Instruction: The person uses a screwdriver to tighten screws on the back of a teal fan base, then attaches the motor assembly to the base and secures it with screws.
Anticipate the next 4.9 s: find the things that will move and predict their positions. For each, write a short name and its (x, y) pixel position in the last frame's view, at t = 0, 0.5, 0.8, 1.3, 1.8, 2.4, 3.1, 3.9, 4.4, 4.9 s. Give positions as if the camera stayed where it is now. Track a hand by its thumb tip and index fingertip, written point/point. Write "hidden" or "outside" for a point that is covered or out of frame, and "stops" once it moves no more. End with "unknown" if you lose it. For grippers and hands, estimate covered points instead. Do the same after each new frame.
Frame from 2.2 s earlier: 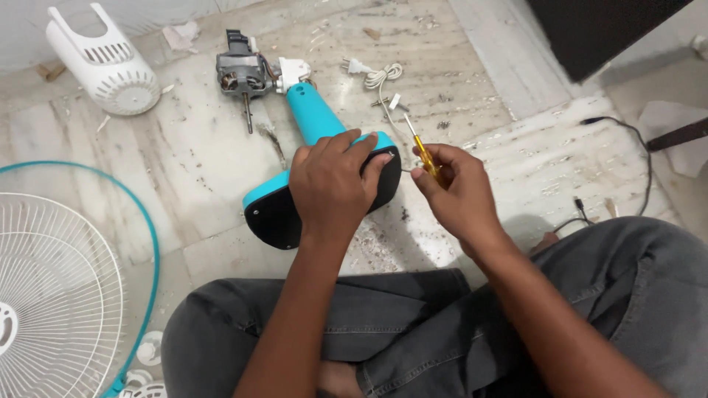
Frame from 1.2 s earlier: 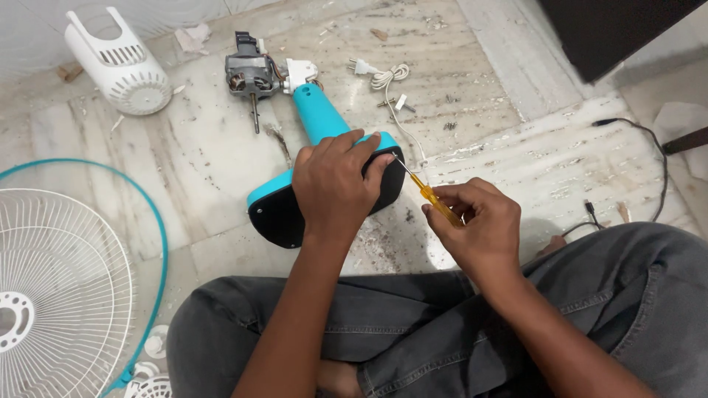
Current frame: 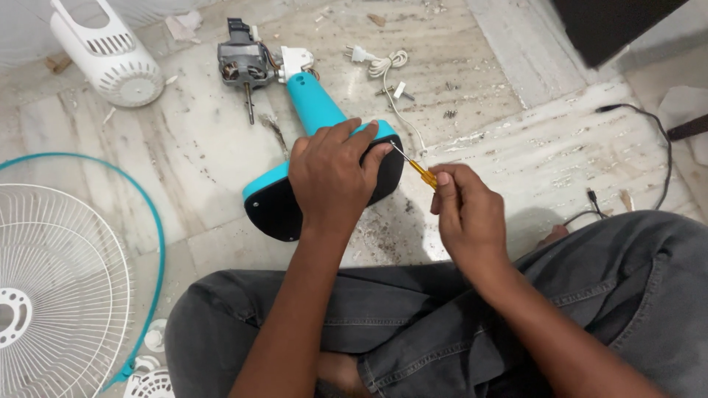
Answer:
right hand: (438, 172)/(433, 172) (426, 185)/(431, 176) (427, 177)/(426, 177) (423, 181)/(429, 170) (422, 185)/(432, 162) (417, 187)/(430, 161) (407, 192)/(431, 166) (419, 185)/(423, 165) (423, 173)/(421, 167) (414, 179)/(428, 172)

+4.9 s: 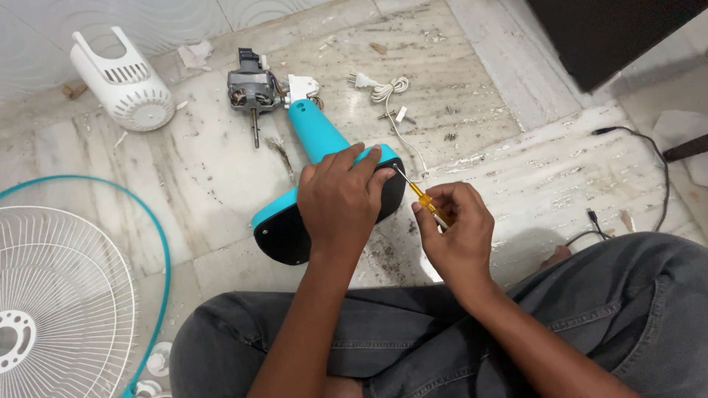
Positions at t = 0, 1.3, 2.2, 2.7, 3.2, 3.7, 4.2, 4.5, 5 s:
yellow-handled screwdriver: (425, 200) (422, 200) (423, 198) (427, 207) (518, 133) (489, 150) (483, 154) (480, 166) (438, 200)
left hand: (390, 170)/(375, 151) (392, 175)/(379, 153) (395, 173)/(380, 159) (392, 167)/(375, 159) (386, 185)/(371, 160) (370, 194)/(392, 153) (386, 203)/(381, 154) (407, 215)/(405, 202) (348, 225)/(389, 216)
right hand: (417, 202)/(430, 196) (431, 190)/(417, 207) (431, 192)/(419, 199) (426, 193)/(415, 205) (500, 142)/(504, 147) (484, 162)/(489, 158) (480, 166)/(490, 170) (455, 177)/(458, 176) (419, 207)/(417, 207)

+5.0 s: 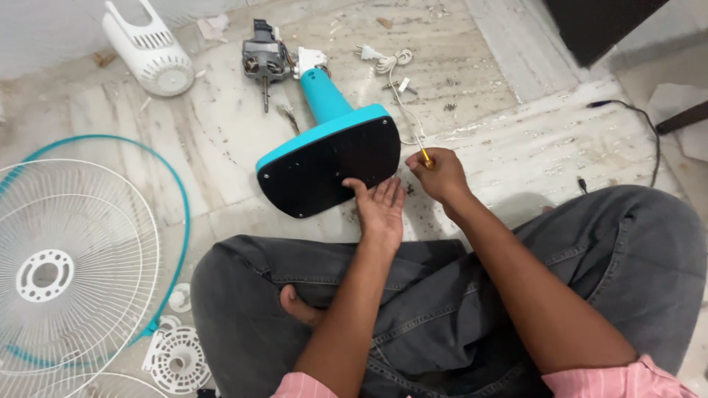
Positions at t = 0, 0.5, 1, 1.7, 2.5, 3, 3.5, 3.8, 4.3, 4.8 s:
teal fan base with black bottom plate: (327, 153) (309, 149) (318, 146) (319, 144) (324, 145) stops
yellow-handled screwdriver: (426, 157) (424, 164) (411, 170) (410, 169) (413, 170) (415, 190) (413, 192) (414, 191) (413, 190) (408, 190)
left hand: (345, 179)/(383, 177) (352, 167)/(366, 168) (362, 164)/(393, 172) (364, 164)/(392, 175) (368, 165)/(395, 170) stops
right hand: (409, 162)/(407, 163) (400, 178)/(400, 174) (391, 176)/(393, 172) (393, 172)/(398, 169) (395, 175)/(406, 168) (414, 200)/(424, 191) (412, 197)/(420, 189) (412, 196)/(419, 190) (411, 194)/(420, 189) (407, 197)/(414, 194)

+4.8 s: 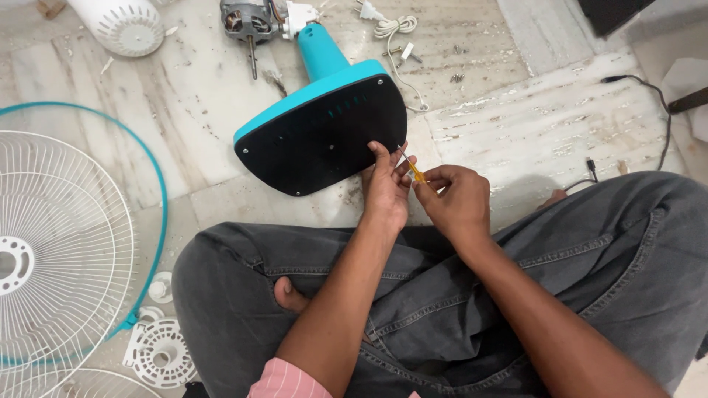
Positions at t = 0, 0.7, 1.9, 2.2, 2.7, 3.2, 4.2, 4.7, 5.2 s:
left hand: (373, 143)/(399, 146) (374, 143)/(400, 147) (376, 144)/(405, 149) (377, 143)/(408, 150) (383, 146)/(387, 143) (395, 149)/(387, 142) (382, 146)/(393, 151) (381, 147)/(386, 149) (376, 144)/(370, 144)

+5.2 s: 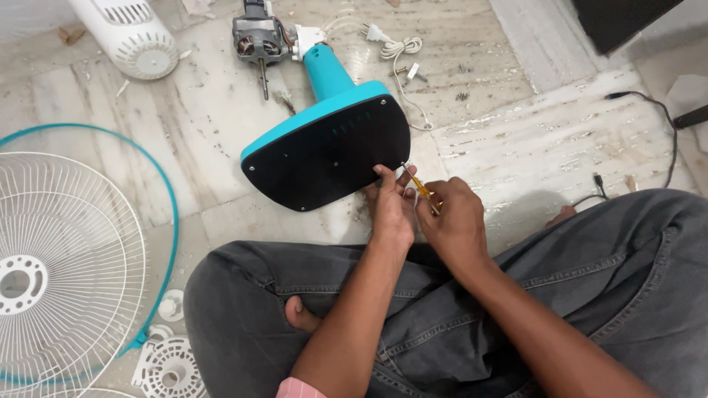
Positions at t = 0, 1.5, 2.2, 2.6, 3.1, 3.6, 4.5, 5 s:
left hand: (382, 162)/(376, 160) (385, 163)/(391, 168) (385, 166)/(380, 164) (389, 168)/(385, 169) (385, 170)/(390, 167) (377, 166)/(388, 165) (373, 167)/(399, 170) (372, 167)/(401, 164)
right hand: (423, 197)/(427, 186) (424, 191)/(427, 193) (420, 194)/(427, 191) (420, 187)/(424, 187) (428, 187)/(419, 192) (424, 180)/(423, 188) (422, 179)/(424, 195) (428, 180)/(414, 195)

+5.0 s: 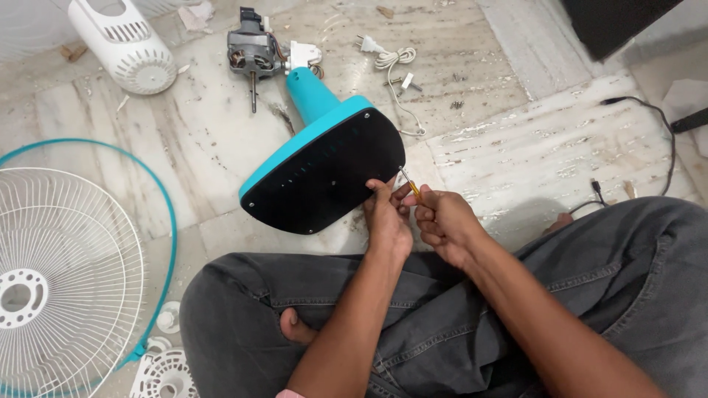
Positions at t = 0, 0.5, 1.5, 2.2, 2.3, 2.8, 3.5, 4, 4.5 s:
teal fan base with black bottom plate: (323, 155) (331, 153) (354, 170) (371, 179) (380, 181) (426, 176) (417, 212) (384, 204) (389, 201)
yellow-handled screwdriver: (416, 190) (417, 190) (433, 179) (446, 176) (450, 178) (483, 193) (492, 177) (503, 156) (469, 168)
grey fan motor assembly with white bracket: (254, 54) (254, 54) (254, 54) (254, 54) (254, 54) (239, 56) (257, 60) stops
left hand: (371, 177)/(400, 174) (378, 175)/(404, 172) (332, 174)/(339, 180) (323, 198)/(312, 168) (332, 204)/(322, 172) (418, 254)/(417, 217) (389, 242)/(369, 208) (344, 217)/(317, 188) (357, 222)/(330, 196)
right hand: (426, 190)/(412, 205) (424, 189)/(409, 201) (432, 189)/(424, 190) (411, 197)/(430, 182) (420, 192)/(432, 179) (458, 172)/(445, 176) (502, 152)/(479, 159) (481, 163)/(471, 157) (446, 172)/(443, 159)

